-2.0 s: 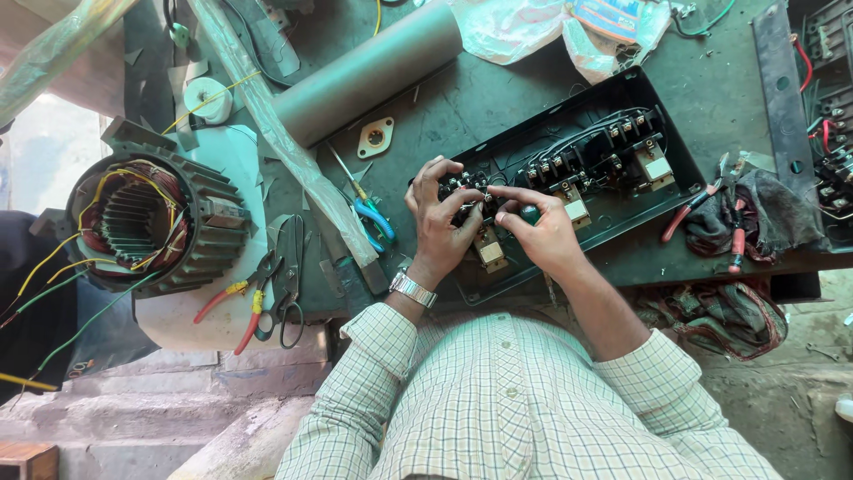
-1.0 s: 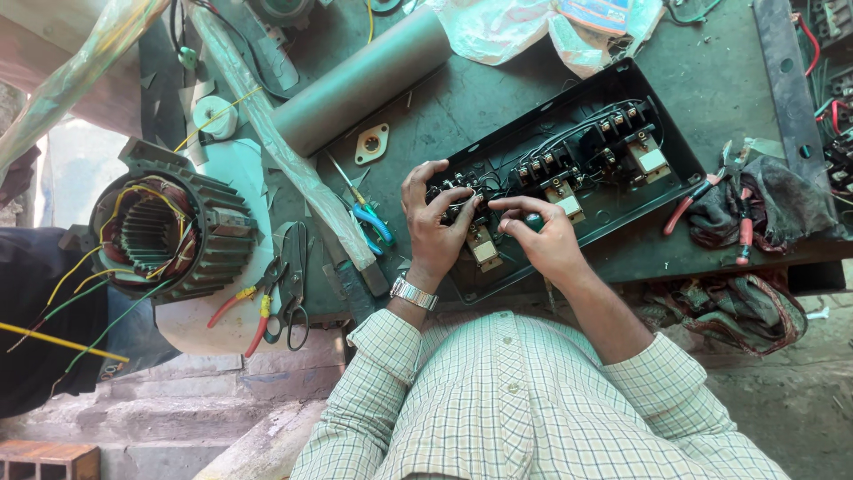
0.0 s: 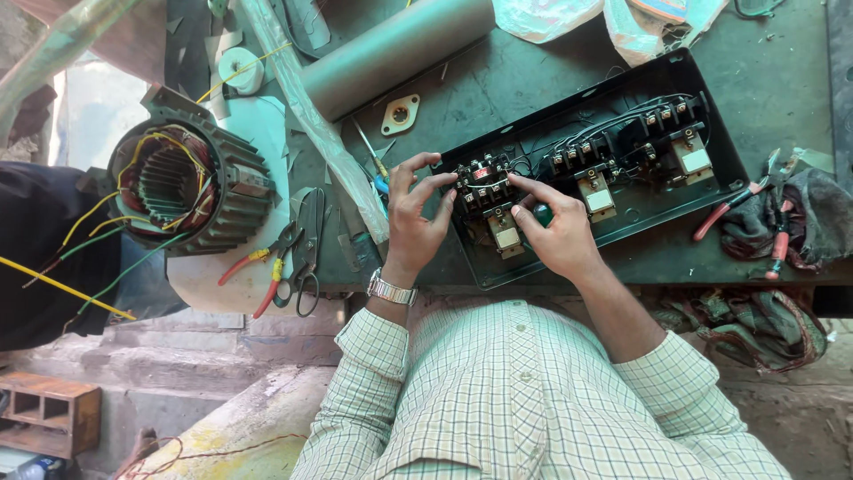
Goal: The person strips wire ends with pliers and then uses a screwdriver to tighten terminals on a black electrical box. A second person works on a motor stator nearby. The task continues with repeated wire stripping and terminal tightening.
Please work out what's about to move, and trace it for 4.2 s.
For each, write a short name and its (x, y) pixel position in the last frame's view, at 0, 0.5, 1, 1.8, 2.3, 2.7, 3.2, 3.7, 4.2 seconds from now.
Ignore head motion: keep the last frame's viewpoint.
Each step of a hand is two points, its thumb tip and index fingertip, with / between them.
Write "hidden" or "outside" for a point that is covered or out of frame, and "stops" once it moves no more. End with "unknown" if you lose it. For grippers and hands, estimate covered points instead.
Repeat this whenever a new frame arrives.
green-handled screwdriver: (542, 215) (544, 220) (549, 220) (558, 226) (565, 225) (565, 227) (613, 218) (615, 219) (644, 223)
left hand: (452, 195)/(454, 176) (510, 188)/(505, 175) (505, 184)/(506, 176) (501, 179)/(503, 175) (497, 175)/(494, 176) (490, 179)/(502, 171) (489, 184)/(499, 175) (499, 180)/(489, 179) (502, 180)/(490, 183)
right hand: (515, 208)/(510, 173) (518, 213)/(515, 175) (520, 214)/(520, 182) (530, 216)/(527, 186) (535, 215)/(532, 186) (536, 215)/(533, 184) (568, 199)/(566, 163) (568, 200)/(567, 165) (602, 192)/(594, 169)

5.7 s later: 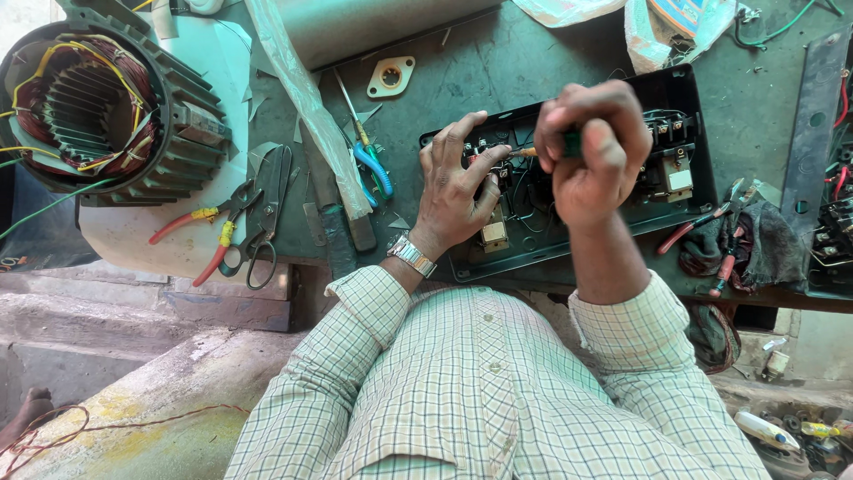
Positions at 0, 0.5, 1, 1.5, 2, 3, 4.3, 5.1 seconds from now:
green-handled screwdriver: (549, 148) (551, 145) (556, 143) (561, 138) (572, 169) (533, 161) (451, 156) (440, 142)
left hand: (492, 182)/(505, 150) (492, 182)/(503, 152) (494, 182)/(501, 152) (496, 180)/(503, 149) (491, 175)/(485, 165) (495, 178)/(496, 169) (491, 175)/(493, 163) (495, 174)/(494, 156)
right hand: (601, 116)/(565, 115) (634, 104)/(604, 117) (647, 107)/(615, 106) (649, 90)/(623, 95) (688, 178)/(647, 153) (594, 142)/(578, 139) (513, 131)/(482, 122) (477, 157)/(477, 128)

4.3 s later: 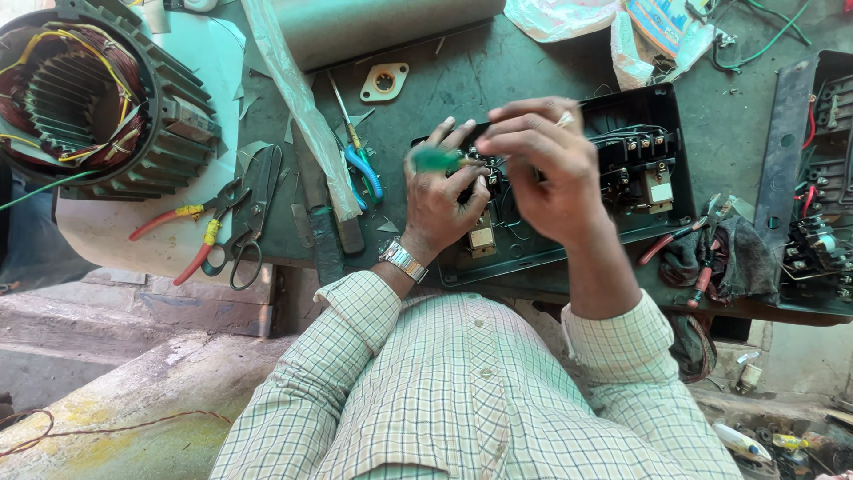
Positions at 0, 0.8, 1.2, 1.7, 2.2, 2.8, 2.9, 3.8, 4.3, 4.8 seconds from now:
green-handled screwdriver: (443, 160) (432, 147) (599, 128) (572, 159) (563, 156) (526, 157) (526, 157) (519, 150) stops
left hand: (481, 182)/(483, 171) (485, 181)/(484, 164) (482, 184)/(483, 175) (479, 186)/(481, 177) (478, 186)/(480, 179) (478, 185)/(481, 175) (478, 185)/(480, 175) (475, 185)/(479, 174) (459, 184)/(457, 156) (469, 181)/(469, 165)
right hand: (504, 138)/(475, 128) (468, 163)/(468, 134) (563, 141)/(670, 90) (532, 162)/(655, 123) (527, 161)/(642, 120) (533, 160)/(534, 133) (526, 153)/(535, 127) (525, 146)/(515, 111) (500, 182)/(476, 142) (525, 152)/(517, 94)

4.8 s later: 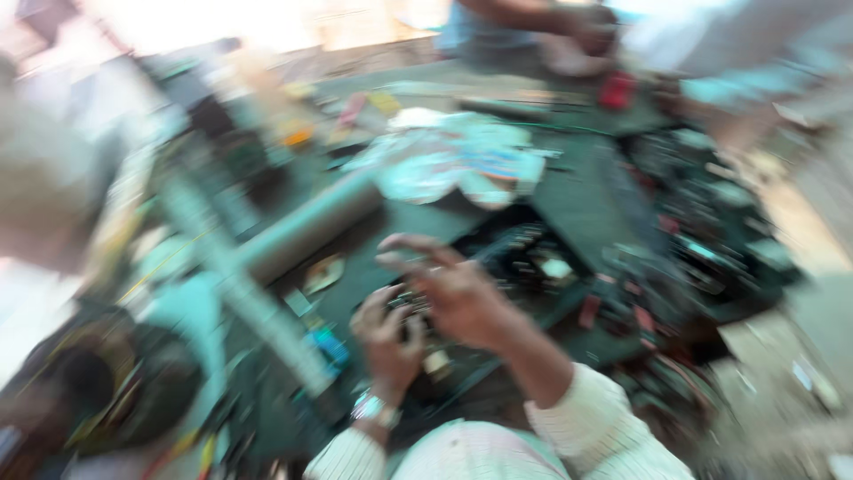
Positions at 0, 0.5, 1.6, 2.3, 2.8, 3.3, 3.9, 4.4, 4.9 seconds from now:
left hand: (414, 319)/(409, 306) (419, 317)/(416, 307) outside outside outside (570, 89)/(562, 43) (414, 326)/(391, 299) (417, 315)/(405, 303) (413, 325)/(401, 304)
right hand: (421, 287)/(389, 257) (416, 276)/(398, 257) (732, 318)/(747, 300) outside/(844, 334) outside outside/(809, 367) (376, 267)/(384, 288) (374, 289)/(397, 306) (385, 263)/(398, 285)

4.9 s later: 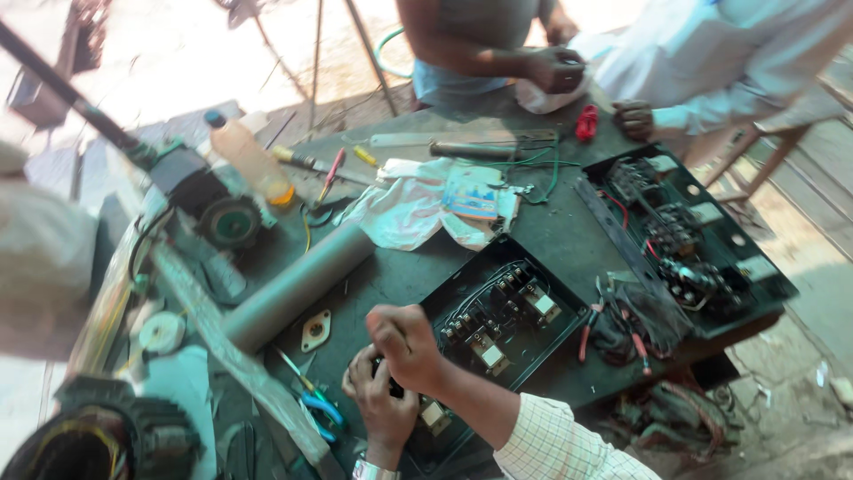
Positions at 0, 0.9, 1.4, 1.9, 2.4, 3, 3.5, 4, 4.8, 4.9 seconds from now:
green-handled screwdriver: hidden (505, 330) (449, 344) (451, 387) (466, 371) (447, 371) (448, 346) (448, 325) (486, 321) (467, 334)
left hand: (409, 375)/(395, 354) (402, 369)/(397, 366) (414, 371)/(410, 366) (411, 364)/(408, 357) (417, 366)/(408, 360) (404, 358)/(400, 354) (422, 359)/(415, 350) (420, 352)/(412, 345) (417, 353)/(411, 348) (415, 355)/(406, 341)
right hand: (370, 320)/(386, 339) (553, 287)/(543, 319) (428, 347)/(426, 325) (440, 387)/(429, 368) (443, 369)/(435, 350) (428, 364)/(427, 358) (432, 357)/(431, 346) (430, 331)/(430, 318) (447, 310)/(448, 306) (466, 306)/(467, 306)

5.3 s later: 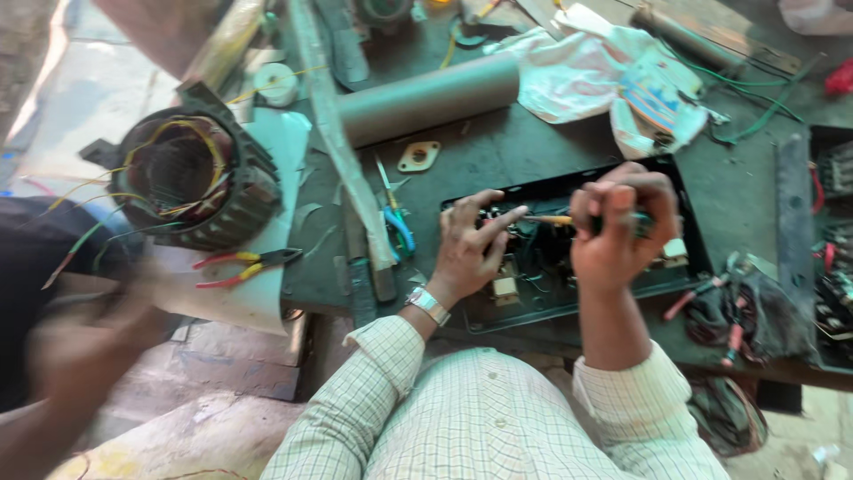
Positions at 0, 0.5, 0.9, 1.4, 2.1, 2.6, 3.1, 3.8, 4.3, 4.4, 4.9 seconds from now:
green-handled screwdriver: (576, 220) (549, 216) (550, 208) (550, 202) (549, 193) (548, 185) (541, 192) (567, 182) (539, 219) (534, 220) (542, 219)
left hand: (504, 236)/(522, 209) (504, 239)/(515, 215) (504, 238)/(510, 217) (502, 237)/(501, 228) stops
right hand: (622, 194)/(610, 196) (582, 195)/(571, 203) (565, 176)/(555, 193) (574, 201)/(569, 215) (533, 183)/(546, 151) (552, 182)/(546, 154) (550, 187)/(541, 166) (588, 170)/(587, 137) (525, 225)/(525, 208) (524, 230)/(524, 215) (526, 223)/(526, 217)

